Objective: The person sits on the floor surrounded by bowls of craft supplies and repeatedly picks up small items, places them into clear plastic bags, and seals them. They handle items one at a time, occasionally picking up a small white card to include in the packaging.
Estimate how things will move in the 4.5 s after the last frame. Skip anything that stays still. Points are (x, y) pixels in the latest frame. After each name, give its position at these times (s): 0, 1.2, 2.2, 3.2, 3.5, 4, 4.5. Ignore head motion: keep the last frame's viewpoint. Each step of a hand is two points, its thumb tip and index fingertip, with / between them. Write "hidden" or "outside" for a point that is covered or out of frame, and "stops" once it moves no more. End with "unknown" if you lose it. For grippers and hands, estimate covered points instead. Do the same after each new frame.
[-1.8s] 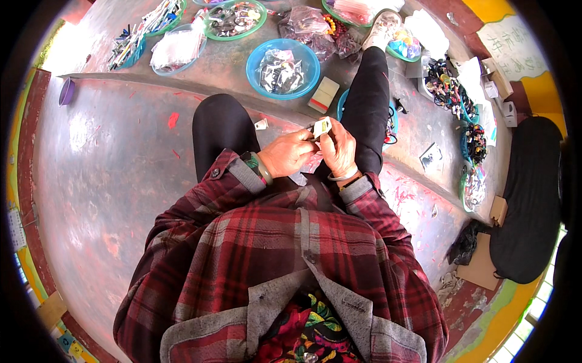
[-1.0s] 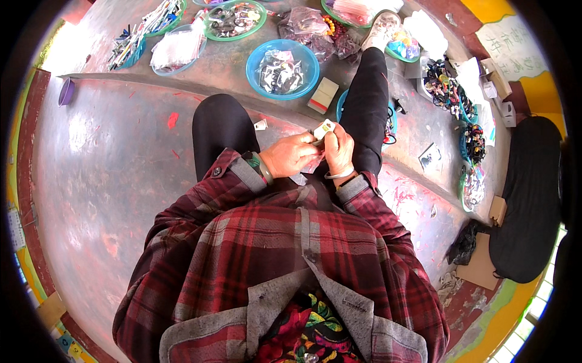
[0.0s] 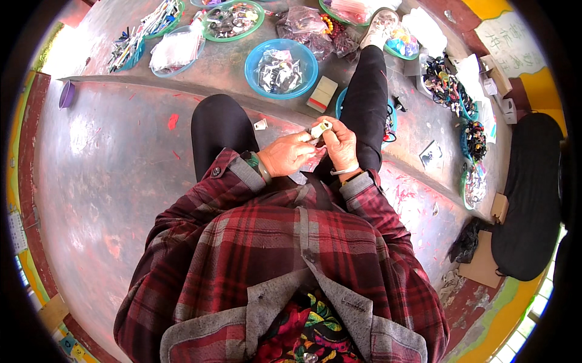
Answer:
small clear plastic bag: hidden (301, 156) hidden (299, 133) (302, 144) (307, 162) (304, 166)
left hand: (310, 156)/(315, 152) (310, 138)/(310, 133) (300, 136)/(301, 136) (302, 125)/(302, 129) (307, 129)/(307, 124) (312, 143)/(312, 137) (313, 152)/(315, 139)
right hand: (326, 130)/(320, 120) (319, 135)/(319, 121) (311, 136)/(308, 129) (325, 125)/(321, 121) (323, 126)/(321, 120) (328, 121)/(325, 119) (331, 122)/(332, 122)

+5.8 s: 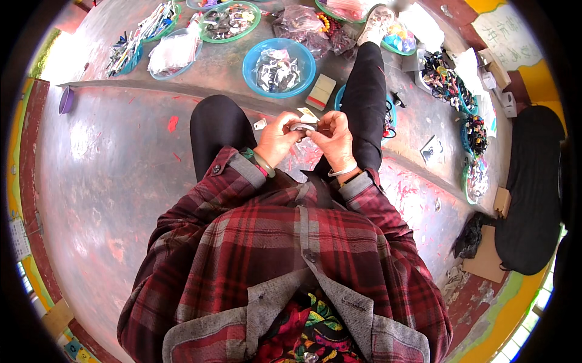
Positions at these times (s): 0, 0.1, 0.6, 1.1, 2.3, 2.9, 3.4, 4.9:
small white display card: (307, 116) (312, 120) (345, 117) (408, 170) hidden hidden hidden hidden
light grey hair tie with bead: (303, 126) (302, 129) (311, 142) (301, 129) (301, 124) (308, 126) (313, 129) (336, 110)
dark brown hair tie: (303, 131) (304, 133) (309, 146) (307, 137) (397, 115) hidden hidden hidden
small clear plastic bag: hidden hidden (297, 159) (294, 155) (287, 152) (297, 155) (299, 150) (289, 130)
left hand: (303, 134)/(303, 122) (301, 136)/(304, 124) (301, 137)/(310, 131) (300, 129)/(305, 127) (293, 124)/(298, 128) (299, 125)/(306, 127) (299, 130)/(305, 130) (291, 122)/(296, 122)
right hand: (310, 131)/(324, 117) (316, 127)/(323, 115) (338, 117)/(335, 116) (404, 168)/(400, 173) (398, 114)/(400, 106) (341, 114)/(344, 108) (324, 126)/(323, 123) (333, 120)/(333, 117)

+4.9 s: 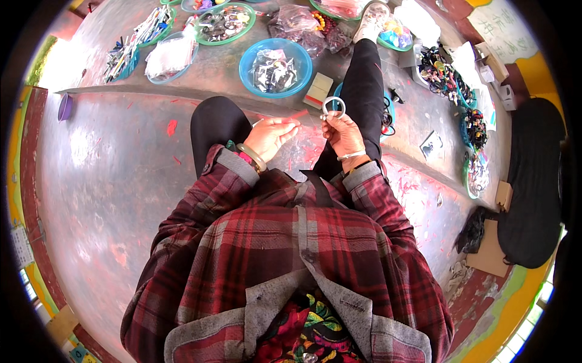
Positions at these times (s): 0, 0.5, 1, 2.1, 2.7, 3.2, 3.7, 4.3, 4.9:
light grey hair tie with bead: (334, 108) (321, 120) (315, 124) (314, 126) (309, 127) (312, 128) (310, 138) (312, 138) (305, 142)
small clear plastic bag: (287, 130) (304, 140) (302, 141) (303, 142) stops
thin red adhesive backing strip: (289, 118) (303, 131) hidden hidden hidden hidden hidden hidden (301, 130)
left hand: (289, 121)/(294, 121) (299, 135)/(298, 133) (290, 133)/(294, 129) (298, 136)/(297, 137) (297, 130)/(301, 133) (298, 131)/(304, 132) stops
right hand: (331, 118)/(331, 116) (321, 132)/(319, 126) (315, 137)/(313, 132) (310, 133)/(310, 124) (307, 137)/(306, 129) (309, 134)/(308, 128) (311, 138)/(306, 134) (317, 130)/(318, 130) (310, 136)/(308, 131)

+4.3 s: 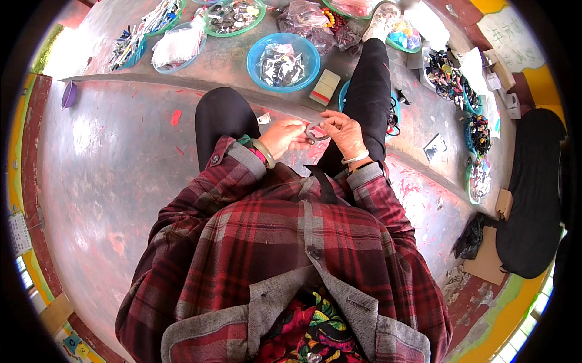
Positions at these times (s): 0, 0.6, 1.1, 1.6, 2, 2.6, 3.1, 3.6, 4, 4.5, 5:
light grey hair tie with bead: (317, 133) (310, 138) (307, 137) (304, 141) (302, 143) (302, 135) (303, 140) (302, 136) (307, 132) (316, 120) (319, 119)
small clear plastic bag: (310, 141) (308, 141) (307, 140) (305, 142) (303, 144) (303, 138) (304, 139) (306, 134) (308, 129) (317, 116) (320, 116)
thin red adhesive backing strip: hidden (307, 125) (308, 125) hidden hidden hidden (308, 120) (308, 118) (311, 114) (314, 102) (319, 103)
left hand: (302, 125)/(310, 127) (305, 127)/(313, 127) (302, 123)/(310, 125) (306, 127)/(314, 126) (304, 124)/(312, 125) (300, 116)/(309, 117) (303, 120)/(312, 121) (299, 114)/(309, 114) (299, 110)/(310, 109) (302, 119)/(306, 118) (305, 120)/(308, 122)
right hand: (323, 126)/(324, 126) (316, 132)/(314, 126) (319, 132)/(318, 126) (317, 136)/(314, 131) (313, 140)/(308, 133) (315, 135)/(313, 127) (313, 137)/(310, 130) (318, 124)/(320, 112) (321, 119)/(318, 119) (335, 110)/(332, 111) (339, 109)/(336, 112)

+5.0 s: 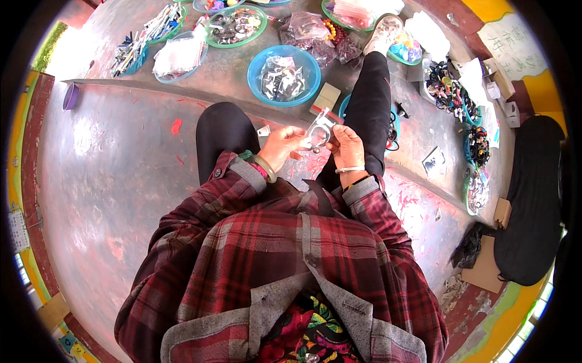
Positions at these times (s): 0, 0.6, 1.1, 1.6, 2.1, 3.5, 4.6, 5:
light grey hair tie with bead: (318, 136) (317, 136) (304, 151) (305, 153) (300, 154) hidden hidden hidden
small clear plastic bag: (319, 132) (318, 134) (304, 146) (306, 148) (302, 150) (303, 164) stops
thin red adhesive backing strip: (318, 120) (317, 120) (306, 136) (310, 137) (307, 136) hidden hidden (309, 144)
left hand: (304, 137)/(307, 139) (301, 137)/(303, 135) (297, 130)/(303, 130) (298, 131)/(306, 133) (299, 134)/(306, 134) (302, 153)/(305, 151) (301, 150)/(308, 146) (302, 147)/(306, 144)
right hand: (338, 126)/(335, 129) (337, 128)/(333, 130) (318, 137)/(313, 142) (321, 134)/(318, 138) (317, 137)/(316, 133) (308, 151)/(311, 150) (313, 147)/(314, 145) (312, 147)/(312, 144)

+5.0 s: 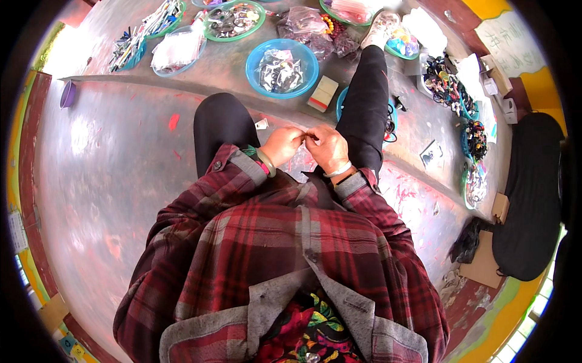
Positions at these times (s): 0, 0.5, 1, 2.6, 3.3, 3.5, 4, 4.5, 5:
small clear plastic bag: (304, 151) (304, 148) (298, 141) (299, 146) (299, 146) (299, 146) (297, 145) (301, 148) (305, 137)
thin red adhesive backing strip: (307, 134) (311, 133) (371, 132) hidden hidden hidden hidden hidden hidden
left hand: (300, 138)/(305, 134) (303, 135)/(307, 134) (291, 122)/(300, 123) (294, 126)/(300, 129) (294, 129)/(300, 132) (294, 128)/(301, 131) (293, 127)/(300, 130) (296, 126)/(303, 129) (293, 119)/(302, 119)
right hand: (311, 137)/(311, 134) (319, 132)/(318, 131) (386, 134)/(385, 134) (417, 172)/(401, 166) (399, 185)/(389, 185) (407, 189)/(398, 190) (425, 156)/(407, 146) (416, 173)/(410, 169) (315, 132)/(313, 128)

